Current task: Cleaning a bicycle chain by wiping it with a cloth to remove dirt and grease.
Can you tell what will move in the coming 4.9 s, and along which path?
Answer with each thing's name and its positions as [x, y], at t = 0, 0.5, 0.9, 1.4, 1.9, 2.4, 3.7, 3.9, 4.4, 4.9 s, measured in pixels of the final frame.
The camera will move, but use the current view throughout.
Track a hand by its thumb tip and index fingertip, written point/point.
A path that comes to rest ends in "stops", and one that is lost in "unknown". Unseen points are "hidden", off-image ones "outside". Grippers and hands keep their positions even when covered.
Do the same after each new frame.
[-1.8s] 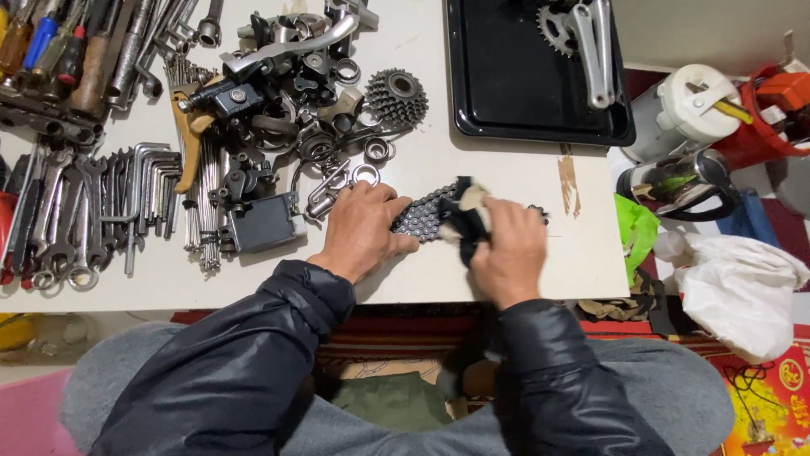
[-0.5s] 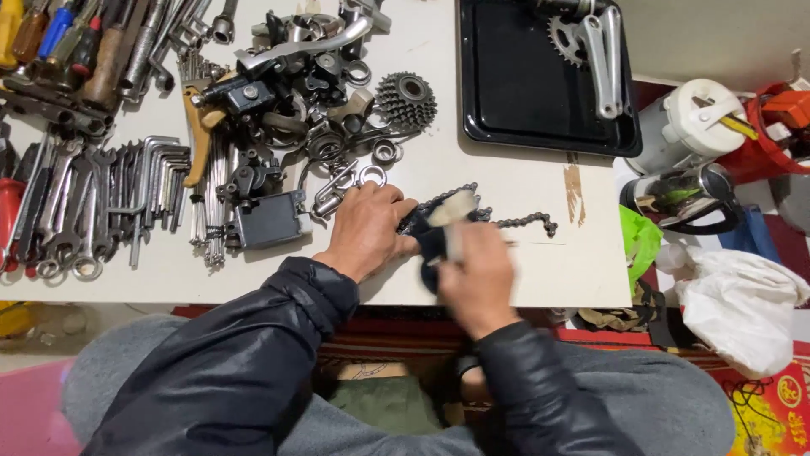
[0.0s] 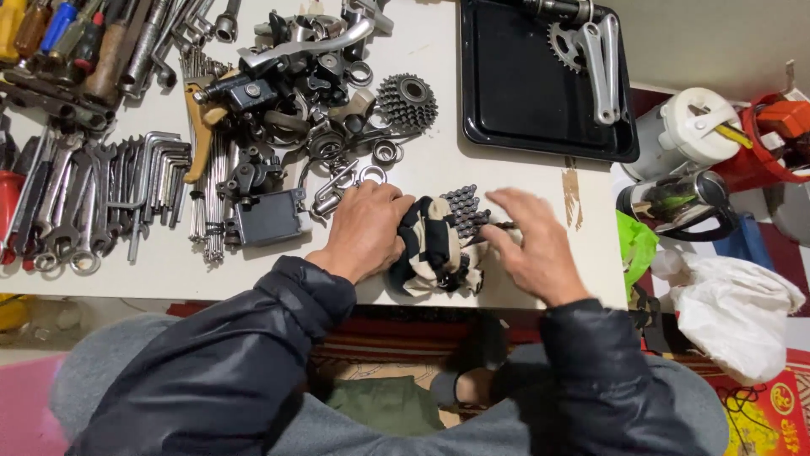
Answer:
metal bicycle chain: [461, 213] [436, 216] [435, 223] [441, 212] [434, 205] [455, 220] [439, 223] [462, 217] [437, 225] [478, 230]
black and cream cloth: [434, 246] [443, 269] [397, 255] [428, 232] [449, 227] [440, 227] [390, 230] [450, 226] [387, 239] [449, 240]
left hand: [398, 232]/[409, 201] [484, 314]/[476, 246] [391, 276]/[389, 255] [427, 254]/[430, 231] [457, 245]/[456, 224] [441, 243]/[438, 224] [387, 251]/[387, 229] [455, 248]/[462, 224] [380, 257]/[376, 241] [459, 253]/[440, 229]
right hand: [486, 229]/[490, 195] [474, 233]/[459, 196] [470, 238]/[463, 202] [465, 240]/[460, 201] [466, 239]/[463, 208] [467, 241]/[462, 205] [468, 240]/[462, 209] [469, 240]/[466, 216] [468, 242]/[460, 211] [473, 293]/[478, 212]

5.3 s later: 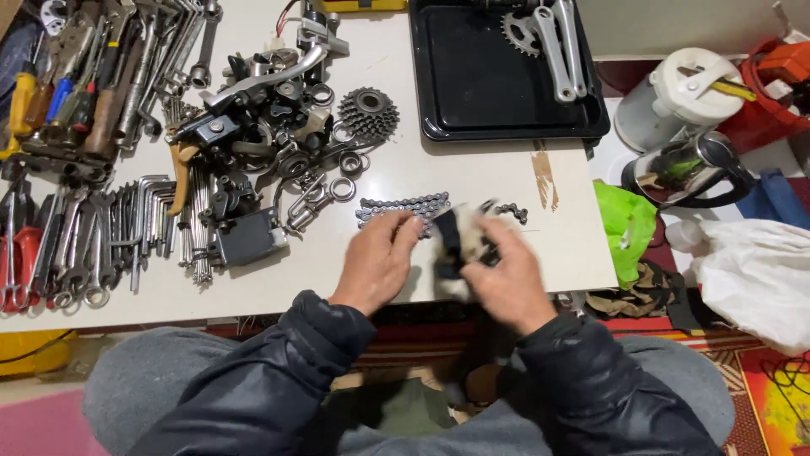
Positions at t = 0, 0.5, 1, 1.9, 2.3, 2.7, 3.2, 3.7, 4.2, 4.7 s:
black and cream cloth: [459, 244] [474, 214] [488, 203] [486, 196] [466, 199] [515, 192] [519, 192] [533, 196] [559, 211] [532, 189]
left hand: [418, 220]/[418, 220] [423, 241]/[412, 205] [419, 242]/[408, 210] [414, 242]/[403, 208] [415, 241]/[404, 209] [415, 242]/[404, 209] [414, 243]/[403, 210] [414, 242]/[403, 210] [411, 247]/[402, 212] [403, 252]/[397, 218]
right hand: [474, 269]/[473, 219] [487, 234]/[487, 217] [498, 229]/[494, 197] [506, 214]/[494, 190] [483, 227]/[467, 202] [535, 217]/[528, 183] [543, 209]/[539, 179] [549, 211]/[555, 186] [585, 218]/[591, 198] [554, 209]/[548, 191]

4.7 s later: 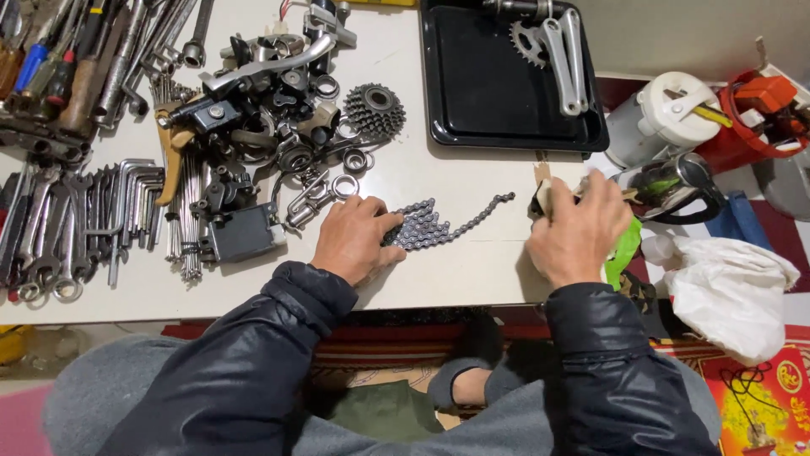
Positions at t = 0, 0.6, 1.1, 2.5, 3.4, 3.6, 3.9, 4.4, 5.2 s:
metal bicycle chain: [420, 227] [412, 228] [430, 227] [395, 236] [397, 235] [397, 236] [395, 235] [393, 233] [379, 239]
black and cream cloth: [552, 203] [567, 189] [556, 223] [556, 223] [556, 223] [556, 223] [548, 210] [459, 230] [409, 233]
left hand: [404, 255]/[399, 219] [413, 261]/[392, 222] [436, 238]/[411, 219] [379, 273]/[365, 221] [381, 268]/[369, 238] [377, 273]/[367, 232] [376, 279]/[358, 226] [379, 268]/[354, 219] [380, 269]/[357, 226]
right hand: [558, 220]/[553, 202] [537, 212]/[528, 203] [533, 260]/[535, 262] [434, 242]/[433, 233] [441, 242]/[439, 230] [444, 238]/[446, 221] [531, 224]/[559, 180] [489, 230]/[471, 216] [419, 245]/[427, 243]

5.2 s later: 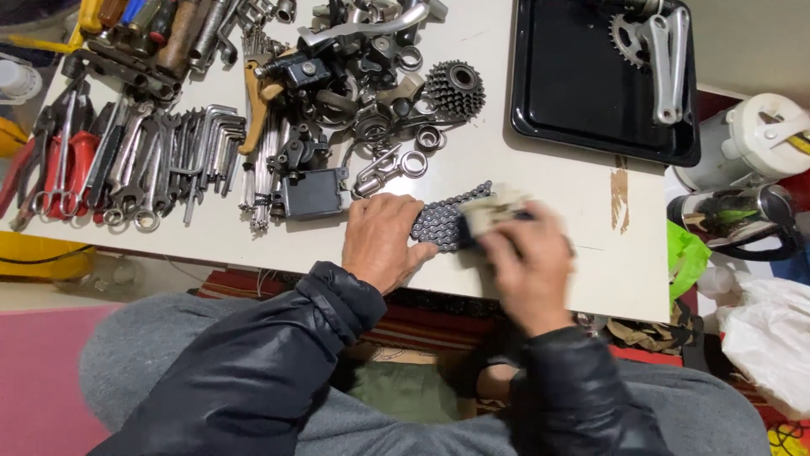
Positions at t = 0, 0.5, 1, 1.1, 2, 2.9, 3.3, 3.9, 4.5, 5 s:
metal bicycle chain: [442, 220] [435, 217] [443, 224] [430, 223] [436, 223] [472, 216] [475, 215] [473, 237] [469, 264] [471, 258]
black and cream cloth: [494, 218] [477, 231] [500, 214] [472, 217] [482, 208] [550, 228] [637, 231] [592, 205] [521, 229] [547, 189]
left hand: [438, 250]/[421, 204] [435, 251]/[419, 205] [435, 251]/[418, 205] [435, 252]/[418, 206] [434, 249]/[418, 206] [466, 251]/[451, 195] [455, 246]/[448, 203] [448, 265]/[449, 221] [441, 284]/[450, 242] [443, 276]/[450, 238]
right hand: [485, 232]/[494, 232] [461, 249]/[461, 241] [504, 220]/[510, 208] [478, 233]/[480, 225] [491, 216]/[495, 205] [531, 263]/[550, 222] [632, 232]/[659, 226] [591, 203]/[611, 186] [522, 219]/[508, 194] [559, 183]/[552, 155]

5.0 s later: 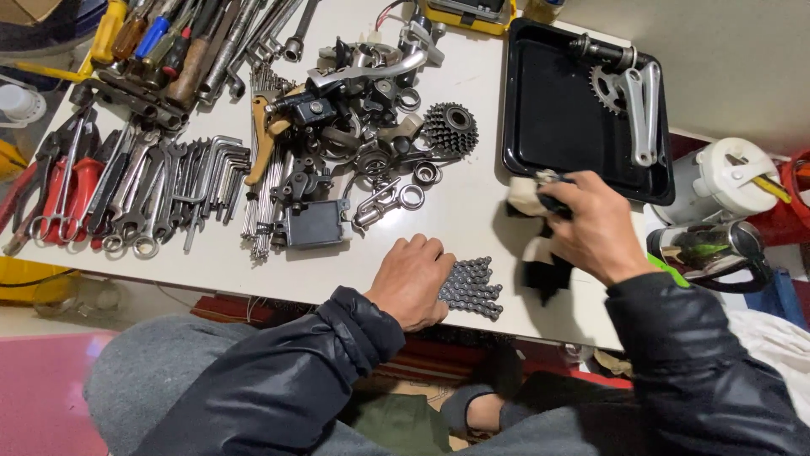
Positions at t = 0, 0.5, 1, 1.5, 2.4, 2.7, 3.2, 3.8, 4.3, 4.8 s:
metal bicycle chain: [467, 286] [475, 262] [460, 266] [458, 265] [465, 272] [467, 273] [481, 257] [478, 266] [468, 265] [472, 261]
black and cream cloth: [538, 222] [586, 262] [603, 247] [603, 247] [603, 247] [603, 247] [603, 247] [603, 247] [603, 247] [589, 257]
left hand: [439, 304]/[447, 266] [453, 286]/[447, 254] [431, 302]/[431, 245] [450, 294]/[437, 245] [444, 306]/[436, 253] [446, 300]/[442, 258] [455, 251]/[457, 247] [466, 289]/[465, 252] [458, 293]/[450, 243] [445, 291]/[436, 244]
right hand: [549, 217]/[542, 191] [585, 271]/[593, 222] [482, 307]/[475, 231] [487, 286]/[482, 242] [494, 305]/[490, 254] [495, 307]/[505, 272] [506, 265]/[509, 263] [492, 292]/[498, 250] [494, 289]/[499, 250] [568, 278]/[576, 230]

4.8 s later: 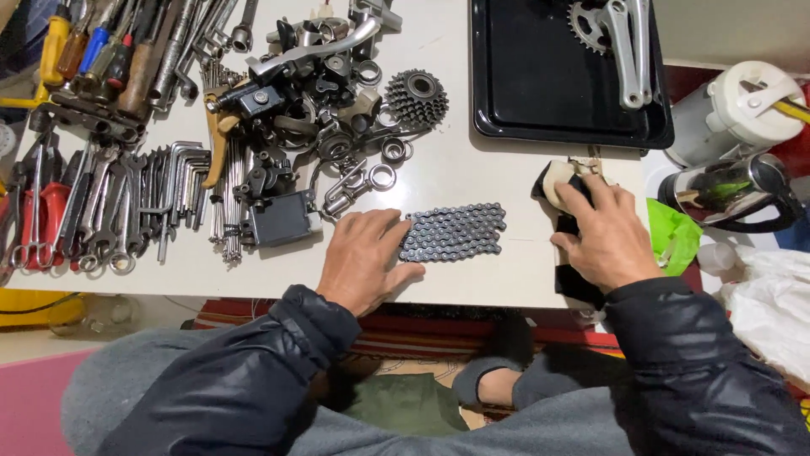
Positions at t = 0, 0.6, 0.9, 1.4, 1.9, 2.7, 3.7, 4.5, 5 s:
metal bicycle chain: [448, 234] [441, 232] [428, 234] [441, 233] [439, 235] [418, 247] [426, 237] [425, 239] [433, 236]
black and cream cloth: [572, 215] [506, 224] [474, 228] [491, 236] [492, 236] [433, 219] [457, 233] [453, 224] [476, 222]
left hand: [423, 269]/[408, 222] [426, 266]/[418, 244] [411, 232]/[410, 220] [417, 223]/[410, 207] [407, 215]/[411, 213] [406, 213]/[404, 218] stops
right hand: [557, 240]/[559, 187] [536, 244]/[516, 205] [490, 249]/[482, 216] [510, 247]/[502, 215] [511, 233]/[498, 202] [448, 229]/[433, 204] [484, 212]/[468, 199] [471, 231]/[457, 203] [491, 231]/[484, 195]

